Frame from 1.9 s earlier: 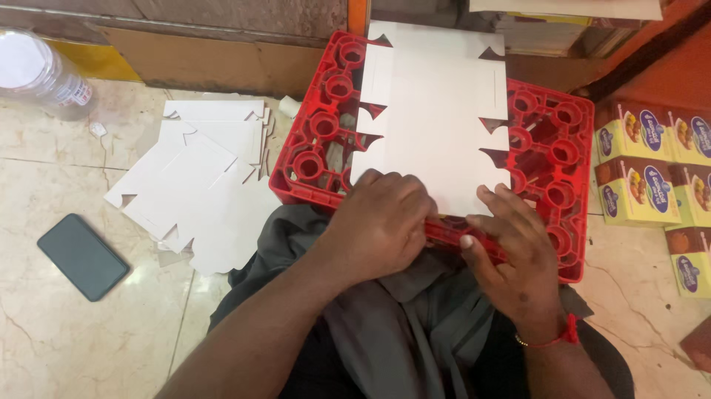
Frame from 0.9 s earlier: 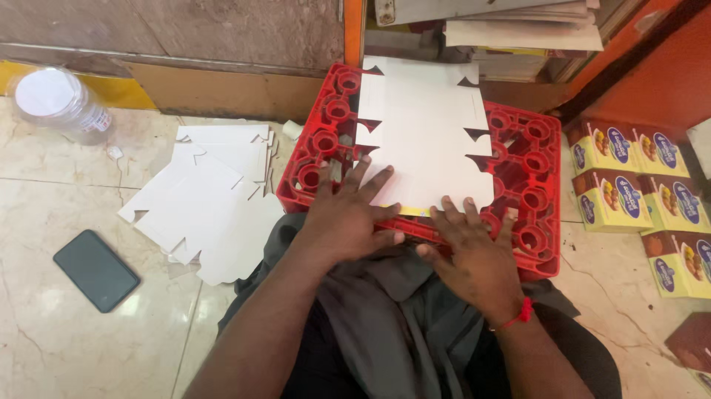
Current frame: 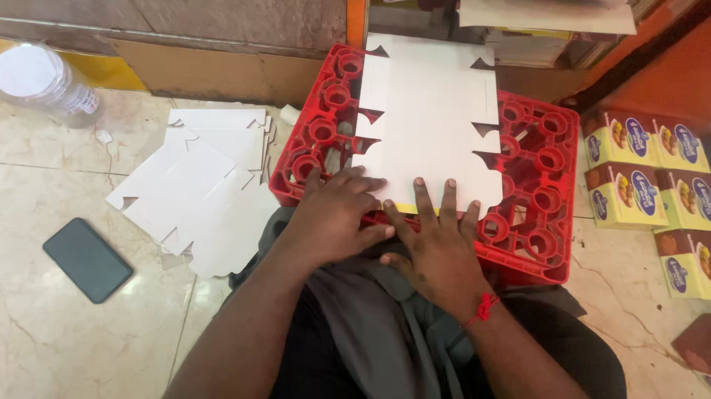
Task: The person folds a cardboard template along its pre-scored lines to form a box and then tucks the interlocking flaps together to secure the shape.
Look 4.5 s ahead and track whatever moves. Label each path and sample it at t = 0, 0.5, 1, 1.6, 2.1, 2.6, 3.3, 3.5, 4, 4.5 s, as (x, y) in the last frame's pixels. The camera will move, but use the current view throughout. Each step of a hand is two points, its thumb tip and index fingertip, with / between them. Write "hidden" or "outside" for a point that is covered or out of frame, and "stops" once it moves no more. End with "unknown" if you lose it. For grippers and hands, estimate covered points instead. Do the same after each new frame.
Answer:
white die-cut cardboard box template: (429, 124) (429, 126) (421, 140) (418, 139) (384, 138) (361, 157) (361, 162) (356, 178) (370, 156) (372, 155)
left hand: (386, 236)/(376, 205) (390, 216)/(386, 182) (407, 244)/(407, 213) (386, 213)/(398, 202) (393, 220)/(395, 218) (405, 228)/(411, 220) (411, 238)/(417, 232) (425, 235)/(421, 230) (428, 220)/(420, 215) (435, 201)/(421, 182)
right hand: (386, 262)/(387, 202) (393, 246)/(410, 197) (421, 240)/(429, 229) (441, 238)/(454, 229) (467, 226)/(470, 205) (457, 235)/(463, 227) (469, 232)/(472, 205) (460, 241)/(457, 222) (464, 228)/(466, 224) (436, 227)/(454, 202)

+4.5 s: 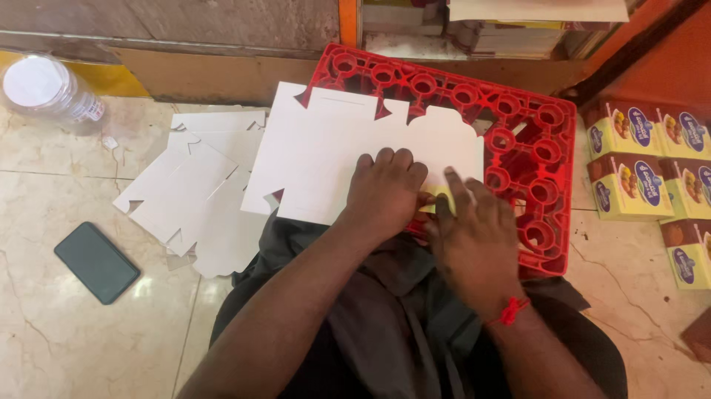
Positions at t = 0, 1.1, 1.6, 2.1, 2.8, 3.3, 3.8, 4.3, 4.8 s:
white die-cut cardboard box template: (364, 158) (363, 151) (364, 155) (365, 151) (433, 121) (428, 152) (430, 152) (440, 152) (437, 154)
left hand: (427, 202)/(413, 183) (390, 186)/(409, 170) (388, 188)/(405, 173) (379, 186)/(406, 177) (426, 212)/(421, 170) (439, 248)/(443, 209) (444, 195)/(438, 194) (449, 188)/(446, 151) (437, 193)/(441, 154)
right hand: (429, 227)/(445, 202) (377, 275)/(395, 182) (397, 271)/(428, 198) (388, 261)/(421, 186) (463, 220)/(480, 158) (456, 264)/(490, 192) (456, 256)/(485, 189) (442, 254)/(465, 185) (438, 253)/(456, 184)

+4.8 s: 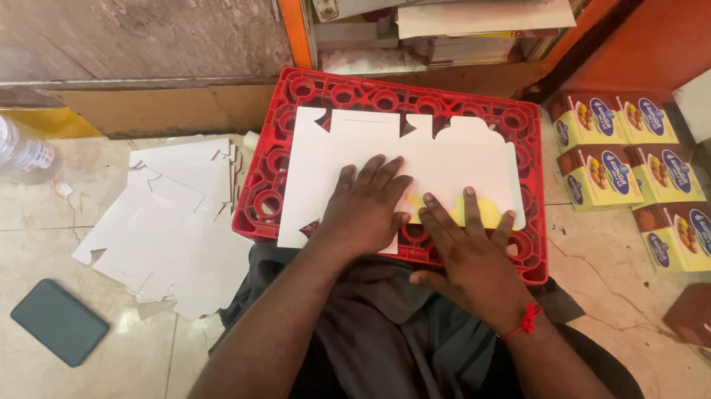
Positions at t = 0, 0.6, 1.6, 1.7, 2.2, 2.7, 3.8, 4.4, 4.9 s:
white die-cut cardboard box template: (400, 177) (401, 179) (416, 175) (416, 177) (418, 175) (424, 181) (420, 184) (457, 184) (460, 183)
left hand: (405, 217)/(405, 177) (401, 253)/(392, 199) (381, 245)/(374, 238) (377, 242)/(375, 238) (384, 212)/(367, 203) (385, 217)/(359, 164) (353, 223)/(338, 162) (356, 264)/(355, 202) (365, 218)/(365, 215)
right hand: (411, 279)/(422, 207) (407, 280)/(411, 210) (421, 281)/(422, 214) (418, 283)/(420, 213) (418, 281)/(424, 210) (394, 292)/(401, 221) (344, 292)/(362, 220) (383, 268)/(398, 211) (383, 263)/(398, 208)

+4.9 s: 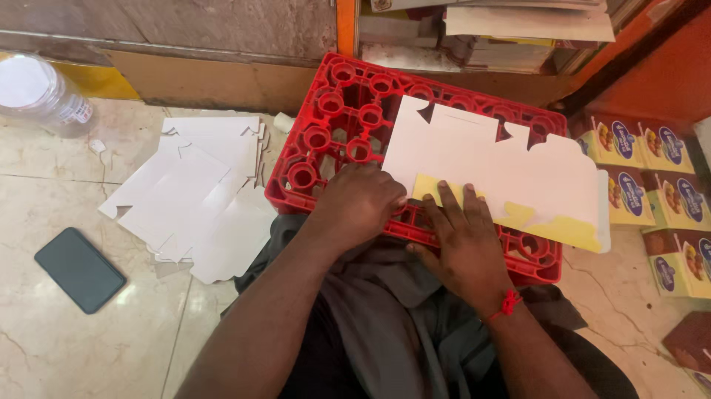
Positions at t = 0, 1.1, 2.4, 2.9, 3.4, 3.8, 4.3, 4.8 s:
white die-cut cardboard box template: (497, 175) (495, 178) (480, 176) (482, 178) (462, 174) (444, 178) (419, 161) (465, 172)
left hand: (399, 200)/(399, 197) (406, 197)/(401, 194) (437, 223)/(406, 211) (438, 246)/(413, 223) (419, 194)/(400, 165) (458, 240)/(445, 193) (471, 260)/(452, 232) (421, 257)/(431, 249)
right hand: (410, 247)/(430, 195) (434, 226)/(441, 201) (430, 234)/(438, 214) (571, 193)/(589, 181) (504, 226)/(501, 210) (520, 234)/(510, 199) (485, 248)/(494, 230) (497, 230)/(493, 195)

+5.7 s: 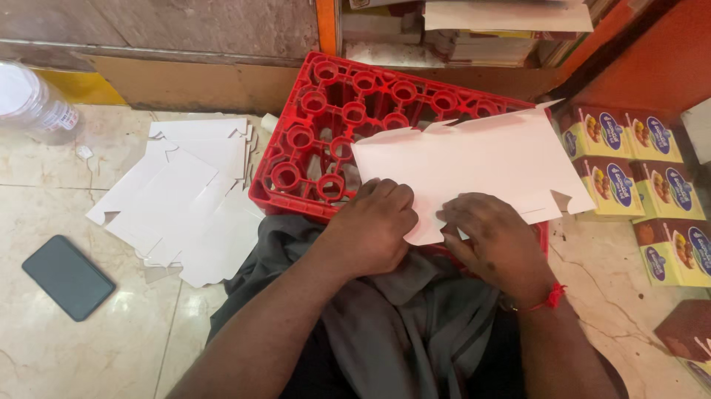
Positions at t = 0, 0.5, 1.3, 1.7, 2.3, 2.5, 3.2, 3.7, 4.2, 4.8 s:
white die-cut cardboard box template: (472, 172) (488, 204) (483, 199) (482, 198) (465, 195) (467, 194) (473, 188) (474, 187) (466, 191) (438, 186)
left hand: (400, 240)/(400, 230) (417, 213)/(405, 199) (381, 204)/(384, 165) (378, 206)/(385, 175) (396, 206)/(402, 177) (430, 256)/(422, 195) (429, 268)/(427, 204) (438, 268)/(438, 205) (439, 225)/(431, 216) (431, 216)/(421, 216)
right hand: (447, 235)/(443, 212) (438, 221)/(451, 211) (406, 260)/(413, 203) (403, 264)/(415, 204) (397, 243)/(430, 169) (427, 223)/(452, 168) (453, 213)/(464, 203) (448, 205)/(472, 179) (475, 270)/(482, 213) (466, 236)/(458, 222)

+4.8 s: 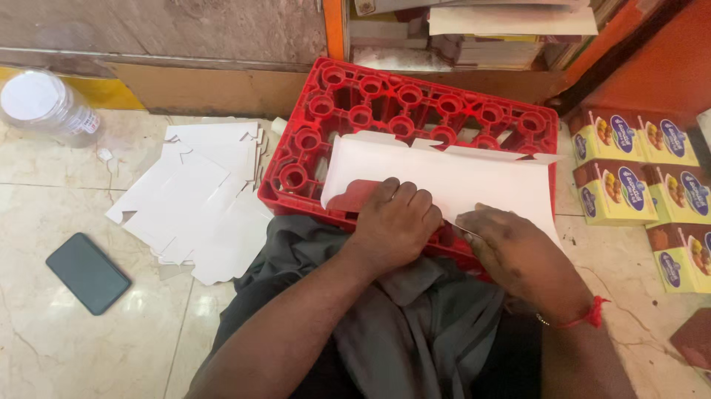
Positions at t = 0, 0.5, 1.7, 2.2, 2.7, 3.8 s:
white die-cut cardboard box template: (442, 188) (449, 177) (441, 160) (437, 158) (438, 154) (449, 150)
left hand: (435, 219)/(425, 218) (439, 228)/(425, 210) (441, 237)/(415, 217) (430, 221)/(408, 205) (428, 211)/(409, 199) (449, 224)/(441, 187)
right hand: (471, 238)/(462, 225) (475, 253)/(468, 219) (458, 217)/(469, 194) (439, 240)/(450, 190) (478, 218)/(492, 181) (445, 243)/(468, 182)

